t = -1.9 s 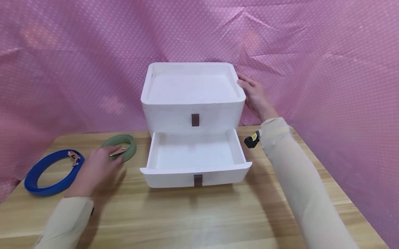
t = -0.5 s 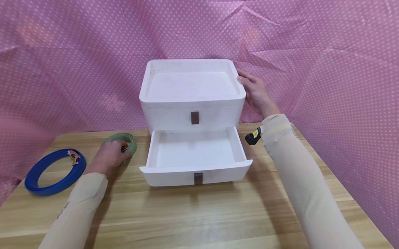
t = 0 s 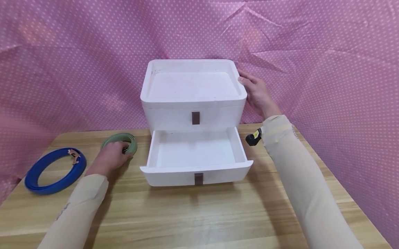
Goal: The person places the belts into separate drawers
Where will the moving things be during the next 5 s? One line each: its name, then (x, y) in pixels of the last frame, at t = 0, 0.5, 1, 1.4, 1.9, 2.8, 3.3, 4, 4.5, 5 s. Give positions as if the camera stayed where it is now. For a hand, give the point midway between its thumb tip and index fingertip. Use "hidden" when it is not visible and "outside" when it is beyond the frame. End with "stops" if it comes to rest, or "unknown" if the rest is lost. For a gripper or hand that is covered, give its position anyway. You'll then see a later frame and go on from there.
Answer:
green coiled belt: (120, 146) (120, 146) (118, 147) (115, 146) (117, 143) (154, 143) (181, 142) (193, 145) stops
left hand: (129, 151) (127, 151) (120, 154) (117, 157) (120, 156) (152, 161) (178, 160) (192, 156) stops

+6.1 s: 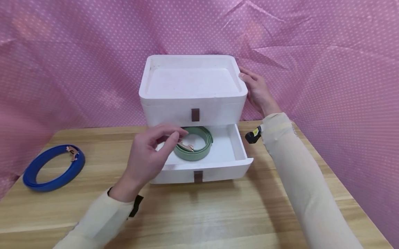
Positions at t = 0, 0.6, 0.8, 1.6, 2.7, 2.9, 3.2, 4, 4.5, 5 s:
left hand: (180, 138) (210, 188) (214, 194) (206, 188) (206, 177) (206, 177) (205, 175) (205, 172) (205, 170) (205, 168)

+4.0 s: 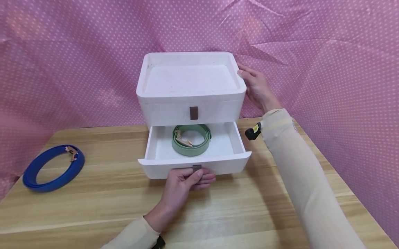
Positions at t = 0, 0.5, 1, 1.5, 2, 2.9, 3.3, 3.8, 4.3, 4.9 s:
white plastic drawer with brown pull tab: (195, 157) (195, 155) (195, 154) (195, 152) (195, 150) (194, 148) (194, 147) stops
left hand: (204, 170) (205, 168) (204, 166) (205, 164) (204, 162) (203, 160) (203, 158) stops

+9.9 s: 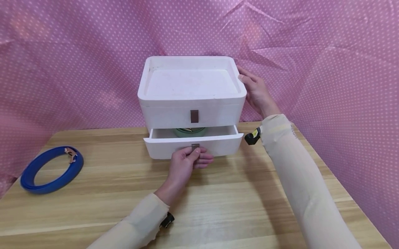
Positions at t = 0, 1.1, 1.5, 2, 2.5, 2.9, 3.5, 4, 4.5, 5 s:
left hand: (201, 150) (201, 147) (202, 146) (201, 145) (200, 144) (201, 142) (200, 140) stops

